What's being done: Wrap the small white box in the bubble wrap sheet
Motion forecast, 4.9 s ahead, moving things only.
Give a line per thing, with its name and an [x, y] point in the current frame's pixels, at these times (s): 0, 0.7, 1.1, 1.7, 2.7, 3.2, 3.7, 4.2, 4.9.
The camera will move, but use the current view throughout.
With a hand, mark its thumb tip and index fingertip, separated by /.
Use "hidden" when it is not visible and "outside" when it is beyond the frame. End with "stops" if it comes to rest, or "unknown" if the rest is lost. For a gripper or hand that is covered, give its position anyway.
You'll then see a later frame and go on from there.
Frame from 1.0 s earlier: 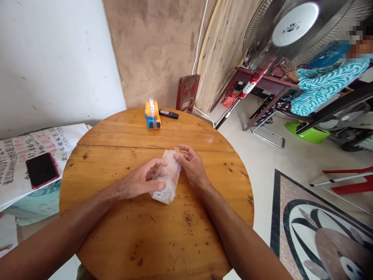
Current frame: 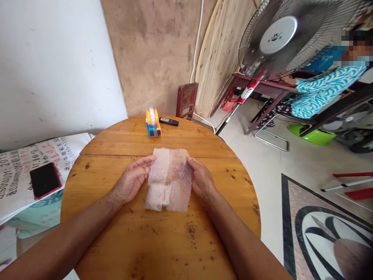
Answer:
small white box: [159, 195] [158, 191] [160, 190] [160, 191] [160, 186] [179, 179] [214, 165] stops
bubble wrap sheet: [169, 180] [167, 180] [162, 176] [164, 177] [161, 190] stops
left hand: [152, 169]/[157, 159] [160, 169]/[156, 170] [143, 157]/[138, 159] [154, 175]/[155, 174] [162, 200]/[163, 161] [165, 202]/[162, 159] [166, 207]/[170, 170] [167, 213]/[171, 181] [166, 214]/[171, 179]
right hand: [185, 157]/[186, 164] [178, 159]/[175, 160] [186, 158]/[188, 160] [188, 159]/[187, 157] [188, 157]/[189, 150] [174, 191]/[170, 174] [205, 179]/[203, 166] [174, 172]/[170, 167] [171, 174]/[164, 171]

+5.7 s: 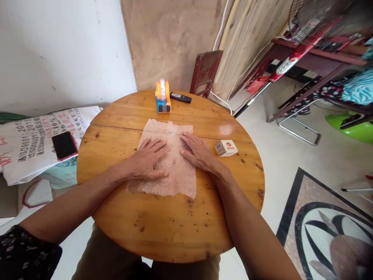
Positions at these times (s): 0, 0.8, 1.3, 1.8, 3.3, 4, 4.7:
small white box: [226, 148] [226, 148] [226, 148] [226, 148] [226, 148] [225, 145] [167, 159]
left hand: [168, 173]/[170, 148] [164, 172]/[169, 148] [166, 167]/[168, 148] [166, 168]/[168, 149] [165, 186]/[168, 165] [162, 179]/[169, 151] [149, 164]/[155, 140]
right hand: [182, 151]/[179, 138] [180, 145]/[177, 136] [179, 145]/[177, 136] [179, 144]/[177, 135] [185, 145]/[183, 137] [219, 149]/[222, 137] [169, 168]/[165, 150]

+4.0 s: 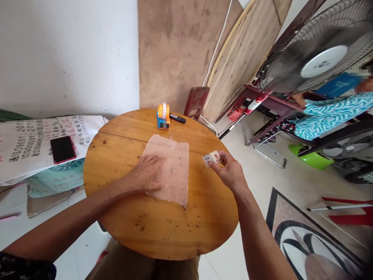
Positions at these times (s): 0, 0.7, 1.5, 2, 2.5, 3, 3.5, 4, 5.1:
small white box: [212, 159] [166, 167] [165, 168] [166, 167] [170, 168] [169, 170] [168, 170] [168, 170] [164, 171]
bubble wrap sheet: [166, 169] [166, 170] [166, 171] [167, 170] [169, 158] [169, 159] [166, 160] [165, 160] [160, 158]
left hand: [161, 184]/[168, 161] [150, 171]/[157, 150] [147, 171]/[158, 158] [154, 185]/[158, 188] [164, 166]/[163, 167] [165, 166]/[163, 170] [165, 166]/[165, 166] [166, 166]/[168, 164] [149, 165]/[143, 156]
right hand: [208, 162]/[210, 152] [167, 175]/[165, 159] [165, 177]/[165, 159] [171, 176]/[167, 159] [176, 172]/[176, 165] [175, 167]/[179, 170] [175, 167]/[177, 169] [178, 169]/[170, 169] [168, 175]/[163, 168]

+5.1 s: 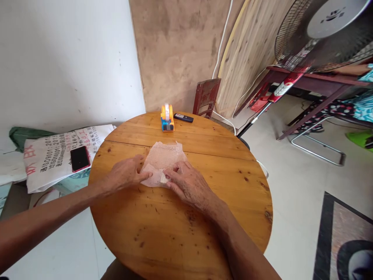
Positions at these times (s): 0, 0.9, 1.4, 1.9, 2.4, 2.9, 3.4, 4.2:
small white box: [165, 179] [173, 178] [175, 179] [173, 181] stops
bubble wrap sheet: [163, 163] [178, 163] [179, 163] [181, 170] [180, 169] [175, 168] stops
left hand: [150, 172]/[145, 162] [164, 182]/[170, 180] [165, 179]/[173, 181] [165, 180]/[170, 183] [166, 179]/[167, 184] [165, 180]/[170, 181] [171, 177]/[167, 177] [167, 178]/[169, 179]
right hand: [169, 183]/[165, 175] [172, 184]/[171, 174] [174, 187]/[172, 165] [197, 183]/[204, 169] [188, 177]/[195, 163] [174, 173]/[178, 159] [178, 180]/[176, 159] [187, 145]/[185, 139]

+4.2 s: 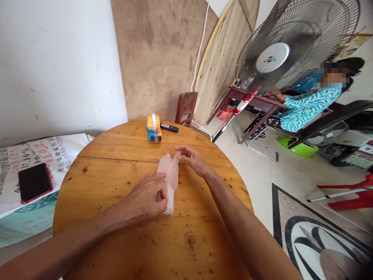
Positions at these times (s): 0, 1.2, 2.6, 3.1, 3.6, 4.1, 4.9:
small white box: [167, 202] [168, 202] [166, 200] [163, 198] [162, 206] [159, 210] [165, 202]
bubble wrap sheet: [168, 181] [168, 184] [168, 180] [166, 185] [163, 203] [163, 208] [165, 196]
left hand: [161, 198]/[163, 199] [162, 198]/[164, 200] [161, 199]/[168, 189] [160, 196]/[159, 192] [163, 199]/[163, 190] [157, 203]/[156, 201] [164, 198]/[166, 196]
right hand: [177, 158]/[175, 151] [173, 154]/[178, 159] [166, 157]/[172, 158] [167, 174]/[172, 174] [166, 216]/[165, 217] [169, 219]/[163, 223] [169, 187]/[171, 186]

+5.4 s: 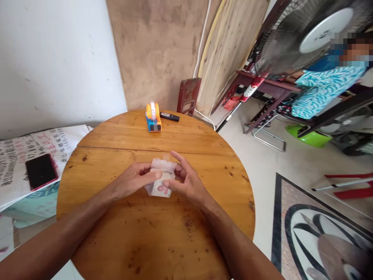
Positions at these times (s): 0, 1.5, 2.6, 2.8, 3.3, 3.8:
small white box: [163, 186] [166, 178] [166, 177] [166, 176] [165, 174] [163, 176]
left hand: [163, 173]/[166, 170] [164, 178]/[164, 162] [163, 178]/[164, 166] [163, 177]/[159, 152] [167, 176]/[167, 165] [166, 175]/[165, 169]
right hand: [164, 181]/[171, 151] [171, 172]/[170, 157] [167, 152]/[167, 146] [166, 156]/[165, 148] [167, 165]/[164, 160] [170, 172]/[162, 169]

